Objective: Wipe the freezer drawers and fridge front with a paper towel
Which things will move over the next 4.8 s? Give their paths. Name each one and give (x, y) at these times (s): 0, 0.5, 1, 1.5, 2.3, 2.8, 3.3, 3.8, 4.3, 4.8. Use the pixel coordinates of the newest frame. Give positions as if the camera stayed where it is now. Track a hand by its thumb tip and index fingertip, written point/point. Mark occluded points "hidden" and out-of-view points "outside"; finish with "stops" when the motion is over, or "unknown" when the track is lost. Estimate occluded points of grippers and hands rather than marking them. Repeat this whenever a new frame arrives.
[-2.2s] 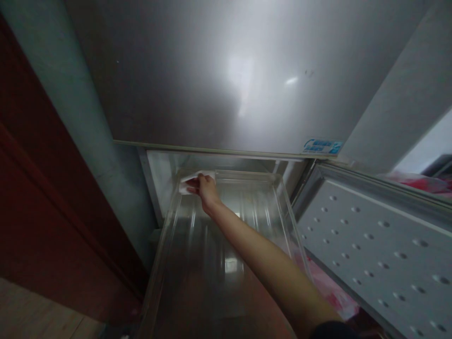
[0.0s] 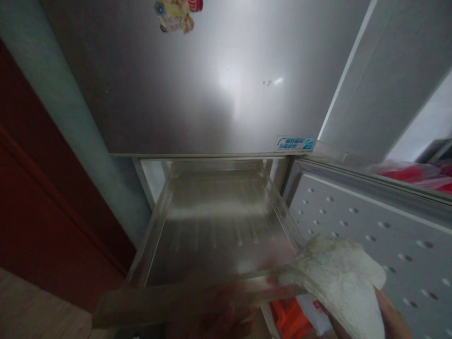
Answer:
white paper towel: hidden (328, 260) (332, 268) (310, 248) (309, 246) (282, 223) (290, 185) (281, 185) (282, 183) (200, 186)
clear plastic freezer drawer: hidden hidden (220, 220) (219, 204) (224, 180) (221, 175) stops

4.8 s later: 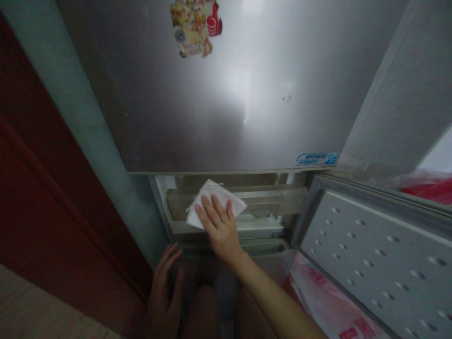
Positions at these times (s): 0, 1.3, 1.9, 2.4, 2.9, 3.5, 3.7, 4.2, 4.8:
white paper towel: (214, 204) (291, 201) (284, 192) (203, 191) (204, 196) (190, 195) (197, 195) (208, 193) (251, 189)
right hand: (207, 224)/(195, 207) (286, 216)/(277, 204) (283, 208)/(278, 193) (207, 205)/(194, 196) (212, 210)/(198, 206) (198, 210)/(186, 204) (204, 211)/(192, 204) (215, 209)/(202, 199) (251, 203)/(242, 184)

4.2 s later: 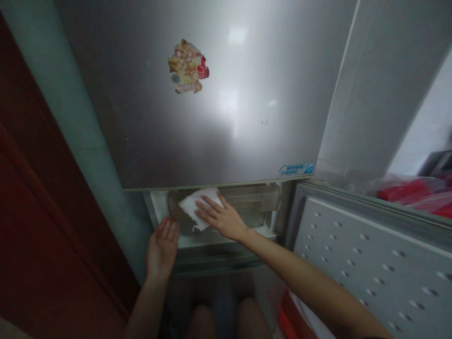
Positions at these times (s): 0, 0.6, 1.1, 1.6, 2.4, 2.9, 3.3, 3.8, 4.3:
white paper towel: (201, 206) (242, 199) (179, 205) (276, 201) (269, 208) (275, 200) (235, 198) (173, 212) (180, 217)
right hand: (208, 221)/(196, 212) (242, 213)/(233, 196) (180, 217)/(173, 207) (275, 220)/(269, 200) (269, 225)/(269, 205) (273, 220)/(276, 198) (235, 211)/(226, 193) (176, 229)/(168, 221) (187, 231)/(178, 226)

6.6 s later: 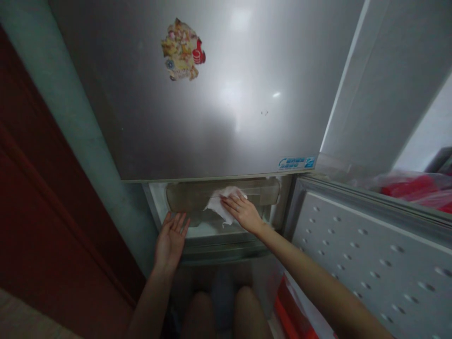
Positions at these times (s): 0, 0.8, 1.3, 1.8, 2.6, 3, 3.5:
white paper towel: (225, 203) (248, 208) (246, 207) (228, 200) (200, 207) (236, 206) (275, 215)
right hand: (230, 210)/(221, 204) (250, 215)/(241, 207) (249, 214)/(240, 205) (229, 214)/(223, 197) (199, 219)/(191, 207) (236, 219)/(227, 212) (278, 226)/(268, 212)

